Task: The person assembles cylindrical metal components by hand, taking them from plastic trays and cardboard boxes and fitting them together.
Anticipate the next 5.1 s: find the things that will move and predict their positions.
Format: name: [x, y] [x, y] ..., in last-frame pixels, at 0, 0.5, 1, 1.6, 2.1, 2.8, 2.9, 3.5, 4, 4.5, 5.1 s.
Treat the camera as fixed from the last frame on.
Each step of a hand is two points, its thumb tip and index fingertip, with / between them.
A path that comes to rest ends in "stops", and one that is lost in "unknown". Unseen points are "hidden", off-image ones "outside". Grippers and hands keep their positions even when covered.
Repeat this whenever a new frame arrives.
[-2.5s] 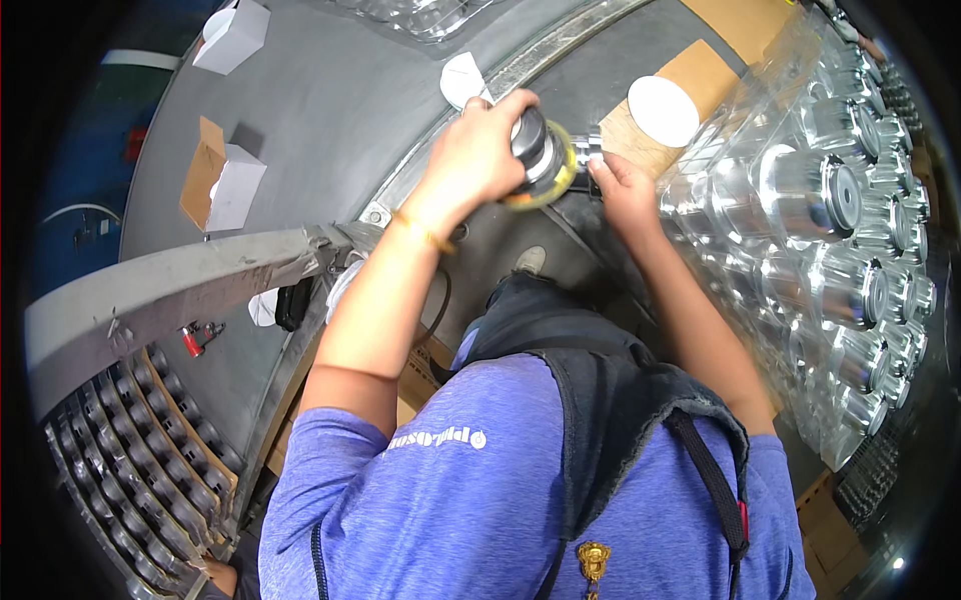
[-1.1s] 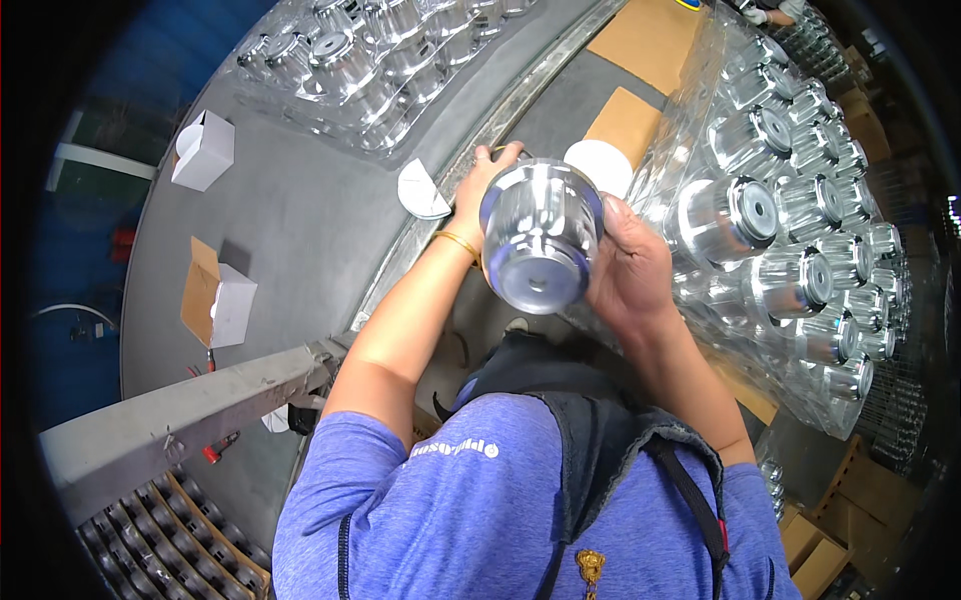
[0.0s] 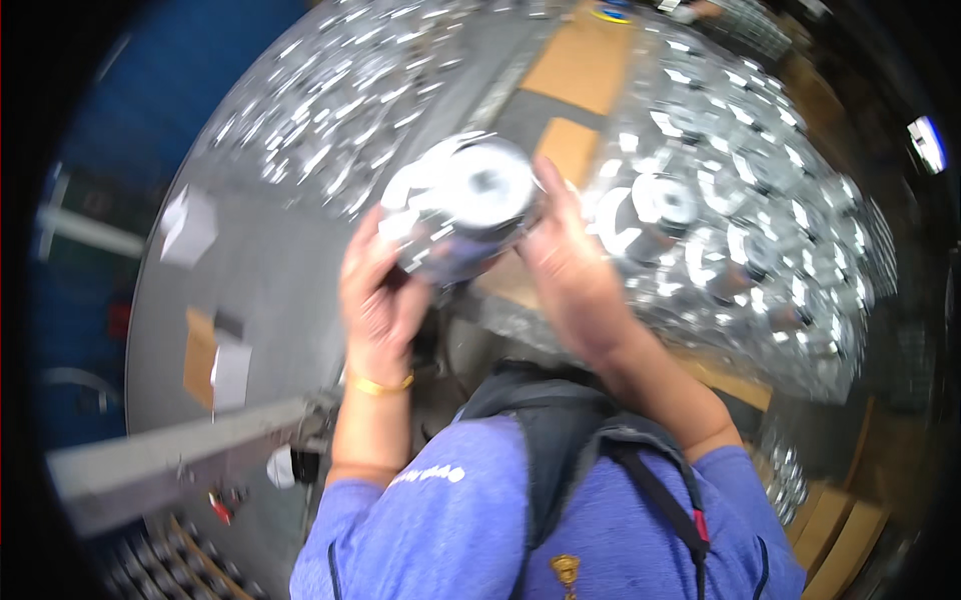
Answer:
shiny cylindrical metal housing: [461, 207] [910, 286] [836, 205] [825, 207] [825, 207] hidden hidden hidden hidden hidden hidden
shiny cylindrical metal housing: hidden hidden [836, 289] [844, 288] [876, 312] [551, 218] [538, 215] [507, 218] [525, 219] [516, 225] [571, 303]
left hand: [385, 240]/[394, 195] [561, 256]/[552, 185] [603, 269]/[596, 242] [565, 274]/[562, 251] [648, 302]/[648, 257] [489, 273]/[497, 232] [478, 270]/[488, 231] [458, 253]/[481, 243] [465, 271]/[475, 233] [480, 287]/[491, 254] [489, 285]/[515, 260]
right hand: [524, 227]/[536, 171] [862, 306]/[926, 258] [823, 204]/[847, 182] [843, 290]/[854, 246] [859, 340]/[912, 308] [624, 341]/[661, 217] [615, 331]/[637, 220] [583, 253]/[553, 241] [584, 247]/[549, 230] [563, 288]/[555, 214] [623, 225]/[577, 218]

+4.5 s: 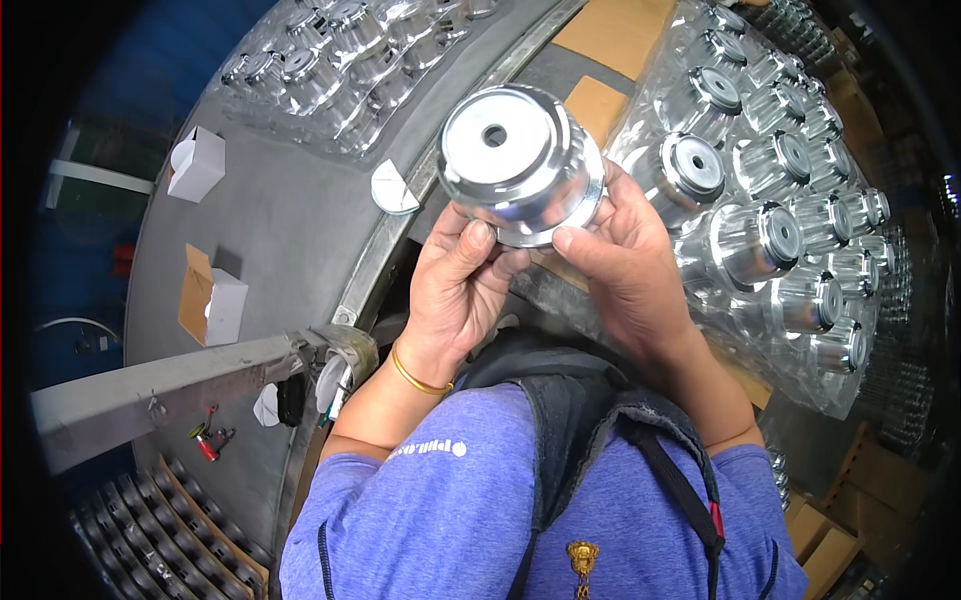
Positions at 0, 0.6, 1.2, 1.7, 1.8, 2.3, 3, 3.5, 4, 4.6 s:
shiny cylindrical metal housing: [521, 165] [573, 256] [592, 262] [593, 240] [590, 284] [602, 278] [594, 311] [612, 216] [543, 181] [520, 256]
left hand: [473, 225]/[491, 193] [481, 222]/[516, 202] [544, 196]/[552, 183] [499, 206]/[531, 185] [519, 220]/[544, 205] [544, 218]/[542, 193] [562, 249]/[559, 233] [542, 256]/[496, 161] [554, 202]/[528, 147] [500, 197]/[545, 210]
right hand: [563, 234]/[565, 158] [639, 177]/[590, 165] [685, 197]/[609, 176] [670, 179]/[588, 172] [655, 177]/[586, 193] [663, 189]/[598, 172] [634, 189]/[577, 195] [644, 172]/[590, 158] [589, 193]/[599, 223] [567, 223]/[596, 246]

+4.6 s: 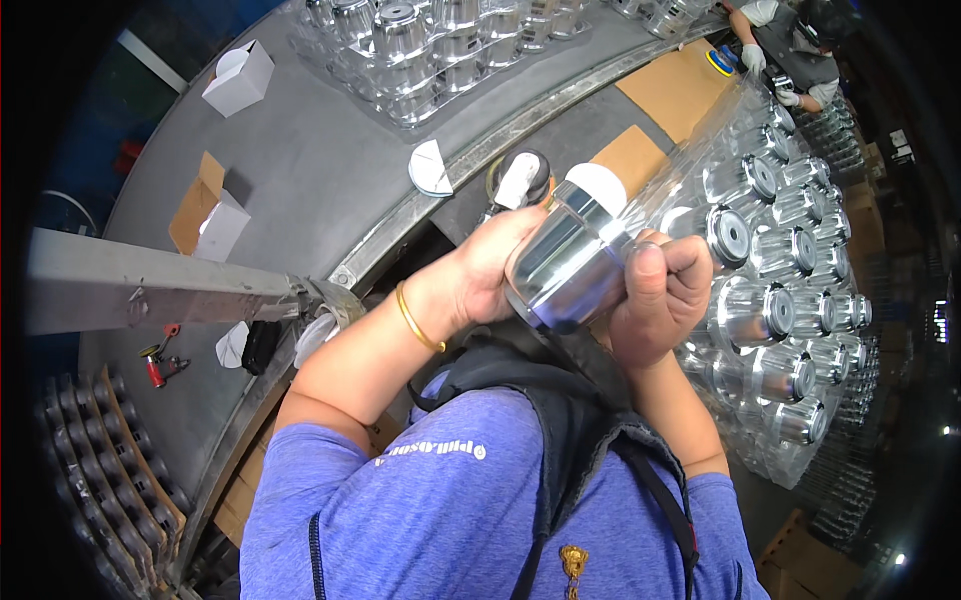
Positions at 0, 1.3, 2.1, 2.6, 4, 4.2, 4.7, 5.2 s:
shiny cylindrical metal housing: [571, 267] [575, 220] [571, 220] [575, 213] [617, 189] [611, 181] [607, 178] [573, 198]
left hand: [567, 209]/[601, 234] [571, 259]/[547, 144] [540, 251]/[538, 142] [555, 287]/[538, 140] [550, 248]/[531, 150] [550, 235]/[533, 155] [551, 209]/[562, 186] [562, 249]/[545, 143]
right hand: [639, 250]/[651, 277] [663, 211]/[603, 195] [566, 316]/[565, 257] [607, 285]/[604, 228] [640, 244]/[623, 209] [646, 239]/[619, 207] [660, 244]/[636, 213] [603, 275]/[611, 245]

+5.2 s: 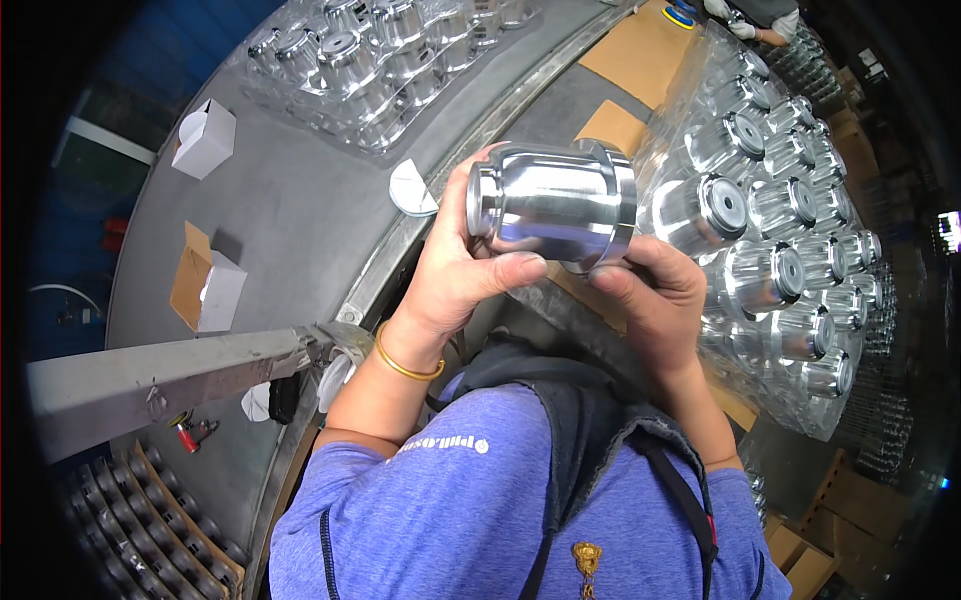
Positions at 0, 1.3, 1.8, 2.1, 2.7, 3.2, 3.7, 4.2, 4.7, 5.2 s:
shiny cylindrical metal housing: [551, 204] [576, 215] [570, 190] [548, 191] [553, 198] [564, 204] [624, 213] [880, 336] [881, 338] [878, 203]
left hand: [548, 263]/[512, 151] [533, 244]/[532, 183] [559, 281]/[517, 153] [554, 255]/[509, 156] [563, 262]/[509, 153] [570, 268]/[510, 168] [605, 254]/[662, 274] [721, 336]/[809, 374] [658, 292]/[678, 244] [599, 325]/[607, 296]
right hand: [598, 275]/[601, 242] [657, 228]/[631, 193] [626, 241]/[641, 206] [605, 252]/[625, 211] [602, 260]/[616, 218] [625, 258]/[647, 216] [674, 272]/[728, 244] [851, 336]/[915, 339] [865, 338]/[885, 334] [858, 202]/[885, 197]

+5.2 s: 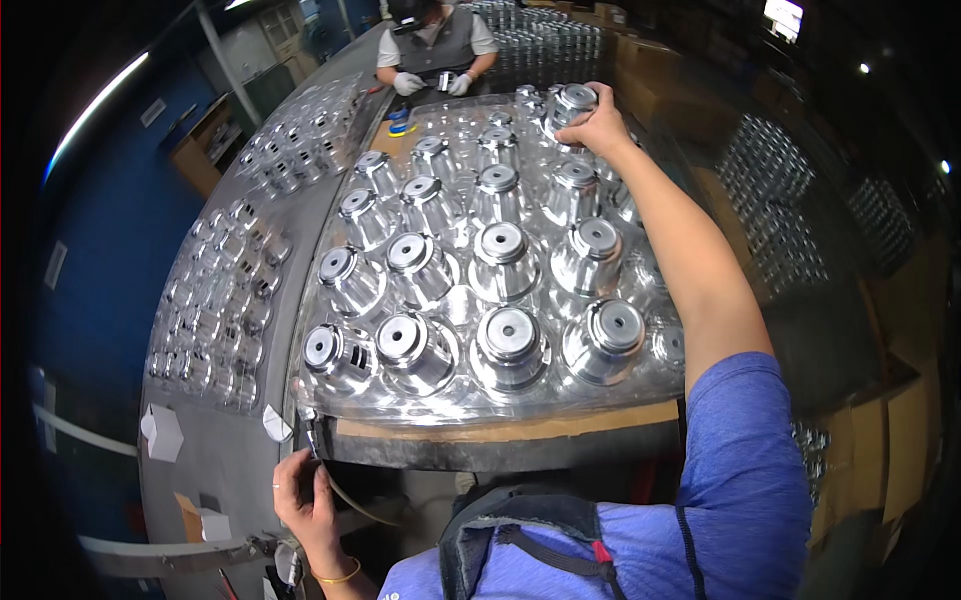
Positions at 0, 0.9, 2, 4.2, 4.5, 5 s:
shiny cylindrical metal housing: [568, 112] [561, 150] hidden hidden hidden hidden
shiny cylindrical metal housing: [623, 195] [643, 193] [337, 424] [250, 452] [248, 459] [270, 448]
left hand: [317, 472]/[305, 455] [341, 442]/[340, 430] [343, 459]/[337, 404] [266, 476]/[230, 435] [282, 487]/[224, 441] [312, 414]/[275, 384]
right hand: [555, 137]/[586, 91] [647, 220]/[650, 174] [397, 441]/[321, 387] [276, 461]/[268, 433] [277, 460]/[270, 445] [305, 443]/[297, 425]

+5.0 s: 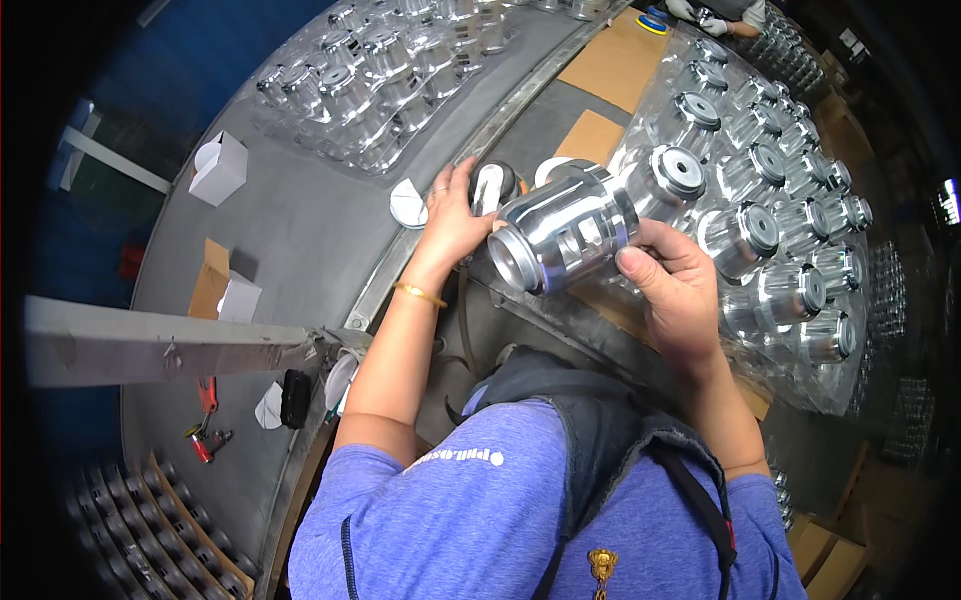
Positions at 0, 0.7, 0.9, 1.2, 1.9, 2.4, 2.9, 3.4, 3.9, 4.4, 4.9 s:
pneumatic orbital sander with yellow pad: [493, 189] [493, 189] [466, 207] [472, 282] [484, 266] [485, 281] [473, 247] [484, 280] [468, 273] [504, 167] [510, 163]
shiny cylindrical metal housing: [563, 229] [509, 250] [507, 253] [505, 246] [510, 244] [506, 246] [513, 244] [509, 245] [495, 218] [524, 221] [624, 144]
left hand: [501, 214]/[472, 158] [487, 200]/[477, 153] [453, 233]/[436, 177] [458, 313]/[459, 256] [467, 290]/[476, 238] [473, 309]/[491, 261] [456, 262]/[458, 214] [471, 313]/[471, 262] [456, 294]/[453, 243] [515, 175]/[500, 141] [525, 183]/[499, 136]
right hand: [621, 253]/[611, 224] [529, 259]/[533, 248] [522, 257]/[527, 245] [518, 245]/[519, 237] [526, 256]/[520, 256] [524, 255]/[517, 256] [526, 255]/[526, 257] [522, 249]/[514, 251] [525, 221]/[512, 213] [590, 172]/[548, 165] [673, 150]/[632, 120]

